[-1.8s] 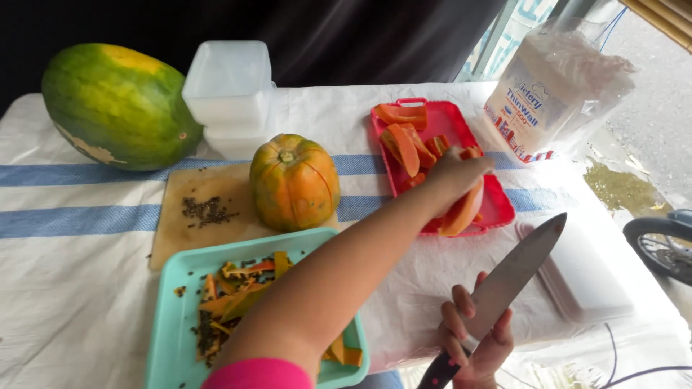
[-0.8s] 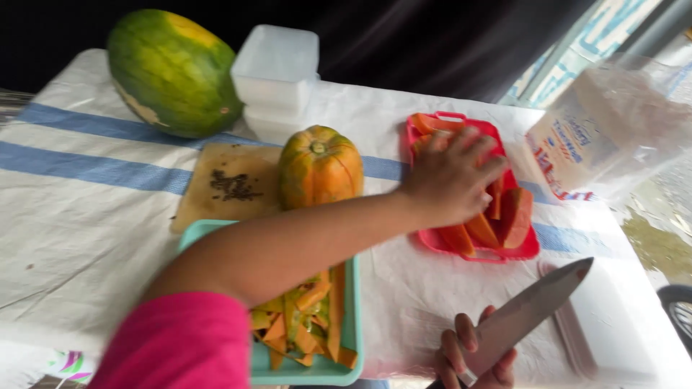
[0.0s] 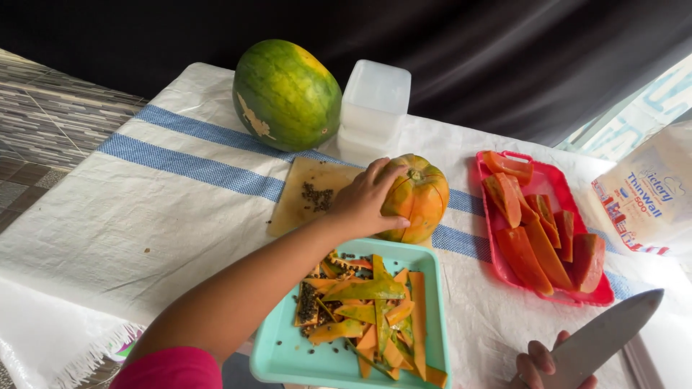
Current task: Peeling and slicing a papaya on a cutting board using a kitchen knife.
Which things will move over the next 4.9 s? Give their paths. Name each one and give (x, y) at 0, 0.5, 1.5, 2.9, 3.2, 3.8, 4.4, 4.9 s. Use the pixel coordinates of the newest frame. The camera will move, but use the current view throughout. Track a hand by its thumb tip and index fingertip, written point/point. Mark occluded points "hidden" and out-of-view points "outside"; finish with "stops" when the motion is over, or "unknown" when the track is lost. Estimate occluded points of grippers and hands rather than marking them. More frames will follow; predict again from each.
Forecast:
kitchen knife with black handle: (578, 354) (576, 349) (558, 352) (560, 354) (560, 353) (560, 354) (536, 323) (502, 302)
left hand: (406, 224)/(404, 168) (392, 219)/(397, 164) (388, 210)/(383, 173) (379, 222)/(379, 180) (374, 225)/(386, 171) (375, 223)/(395, 172) (413, 225)/(399, 166) (401, 208)/(448, 202)
right hand: (597, 376)/(562, 332) (587, 370)/(557, 328) (577, 369)/(547, 326) (577, 367)/(547, 325) (574, 366)/(546, 324) (576, 368)/(548, 326) (530, 332)/(520, 307) (496, 304)/(490, 288)

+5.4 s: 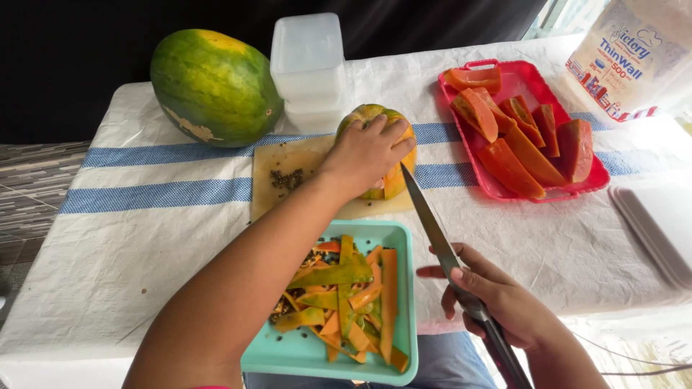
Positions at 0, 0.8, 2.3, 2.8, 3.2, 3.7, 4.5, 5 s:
kitchen knife with black handle: (451, 265) (473, 221) (470, 229) (463, 236) stops
papaya wedge: hidden hidden hidden hidden hidden hidden (355, 180) (322, 185)
left hand: (377, 185)/(408, 138) (402, 172)/(414, 171) (371, 156)/(361, 130) (379, 172)/(368, 125) (379, 173)/(366, 132) (381, 172)/(368, 131) (356, 182)/(334, 168) (296, 174)/(308, 180)
right hand: (451, 268)/(432, 253) (469, 202)/(454, 193) (467, 213)/(451, 203) (459, 220)/(444, 209) (459, 222)/(445, 211) (458, 224)/(444, 213) (460, 224)/(445, 212) (463, 227)/(448, 213)

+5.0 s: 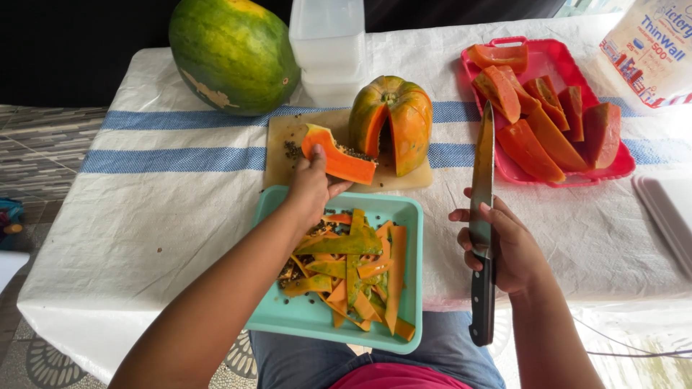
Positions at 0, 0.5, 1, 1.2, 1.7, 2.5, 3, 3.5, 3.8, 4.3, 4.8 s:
kitchen knife with black handle: (482, 218) (405, 257) (392, 301) (392, 299) (392, 299) (397, 275) (400, 266) (403, 259) (404, 257) (401, 249) (394, 244)
papaya wedge: (337, 158) (320, 220) (312, 237) (307, 237) (307, 238) (315, 246) (316, 246) (318, 249) (317, 251) (317, 262) (306, 262)
left hand: (313, 144)/(324, 153) (304, 177)/(322, 183) (303, 196)/(326, 210) (300, 197)/(323, 211) (289, 200)/(321, 208) (298, 202)/(328, 209) (300, 202)/(334, 214) (304, 204)/(333, 214) (304, 206)/(332, 210) (309, 209)/(333, 205) (311, 205)/(332, 203)
right hand: (480, 206)/(465, 192) (422, 292)/(410, 247) (405, 332)/(386, 287) (404, 331)/(387, 285) (405, 330)/(388, 286) (405, 301)/(390, 265) (406, 289)/(394, 255) (405, 283)/(395, 246) (405, 279)/(396, 243) (407, 275)/(398, 237) (409, 265)/(394, 233)

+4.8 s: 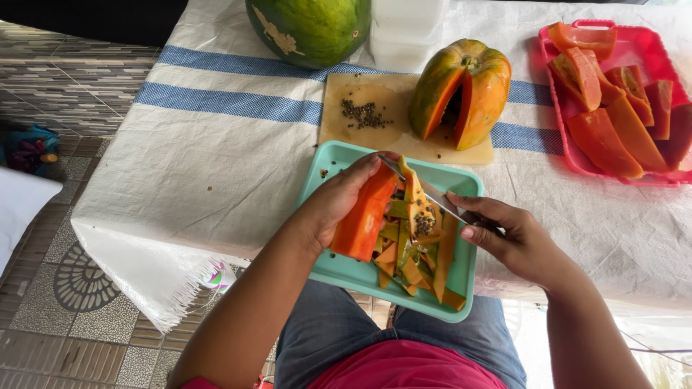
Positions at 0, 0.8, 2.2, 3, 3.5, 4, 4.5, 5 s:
kitchen knife with black handle: (452, 211) (448, 213) (528, 217) (490, 203) (483, 216) (415, 252) (410, 256) (409, 257)
papaya wedge: (363, 214) (359, 214) (350, 235) (377, 194) (386, 189) (384, 191) (379, 193) (377, 192)
left hand: (378, 157)/(397, 159) (369, 154)/(391, 160) (349, 174)/(372, 164) (354, 163)/(367, 178) (347, 144)/(378, 151) (357, 143)/(393, 150) (350, 141)/(387, 148) (346, 139)/(382, 148)
right hand: (466, 233)/(453, 200) (463, 235)/(446, 203) (503, 223)/(489, 189) (477, 226)/(440, 197) (487, 233)/(423, 210) (422, 278)/(410, 214) (419, 281)/(405, 219) (418, 283)/(402, 223)

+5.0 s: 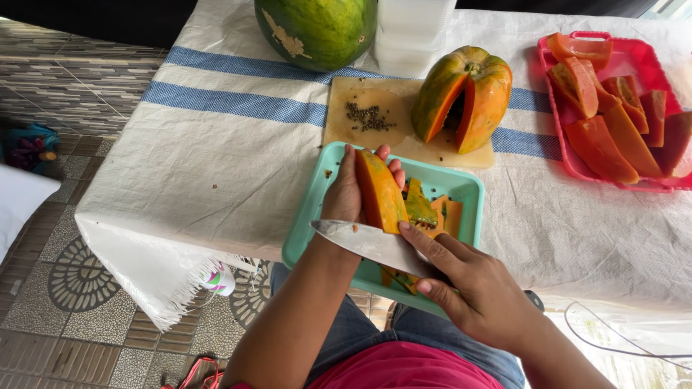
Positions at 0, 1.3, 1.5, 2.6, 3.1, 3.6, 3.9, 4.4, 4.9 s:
kitchen knife with black handle: (413, 258) (423, 226) (426, 217) (439, 194) (452, 206) (442, 206) (448, 165) (430, 192) (395, 255)
papaya wedge: (381, 194) (398, 215) (402, 218) (397, 227) (387, 220) (382, 224) (359, 203) (334, 194) (367, 200)
left hand: (351, 142)/(386, 152) (373, 156)/(397, 167) (380, 157)/(404, 169) (412, 189)/(426, 175) (412, 198)/(427, 187) (410, 206)/(426, 187) (372, 162)/(396, 164) (326, 146)/(354, 159) (358, 155)/(383, 180)
right hand: (422, 283)/(406, 225) (423, 250)/(414, 199) (427, 242)/(417, 191) (451, 219)/(435, 176) (454, 219)/(432, 185) (443, 215)/(423, 186) (453, 202)/(440, 152) (435, 230)/(438, 174) (405, 283)/(392, 223)

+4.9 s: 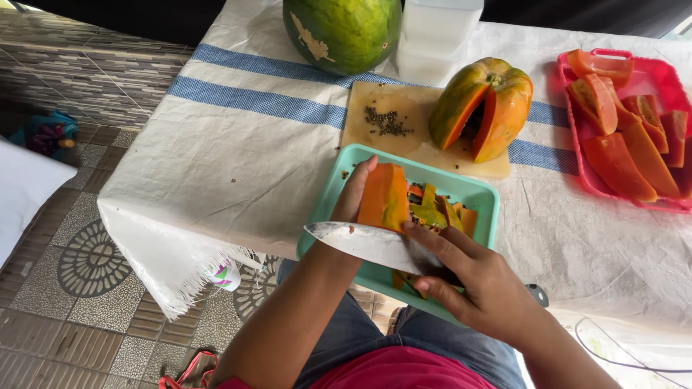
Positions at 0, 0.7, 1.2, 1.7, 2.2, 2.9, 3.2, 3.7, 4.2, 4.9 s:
kitchen knife with black handle: (411, 255) (415, 259) (421, 244) (428, 229) (437, 221) (444, 206) (454, 213) (466, 186) (467, 228) (512, 217)
papaya wedge: (383, 201) (385, 199) (392, 206) (400, 216) (396, 230) (399, 237) (395, 235) (375, 236) (396, 230) (471, 214)
left hand: (376, 156)/(400, 183) (379, 154)/(392, 160) (383, 162)/(391, 162) (392, 171)/(403, 171) (403, 177)/(418, 179) (412, 224)/(435, 187) (407, 221)/(424, 203) (388, 229)/(405, 175) (380, 180)/(405, 191) (464, 178)/(447, 166)
right hand: (420, 283)/(410, 224) (423, 285)/(414, 238) (424, 270)/(417, 223) (432, 256)/(425, 209) (438, 244)/(432, 198) (462, 230)/(440, 190) (463, 222)/(437, 193) (465, 214)/(447, 186) (440, 239)/(435, 230) (504, 235)/(474, 199)

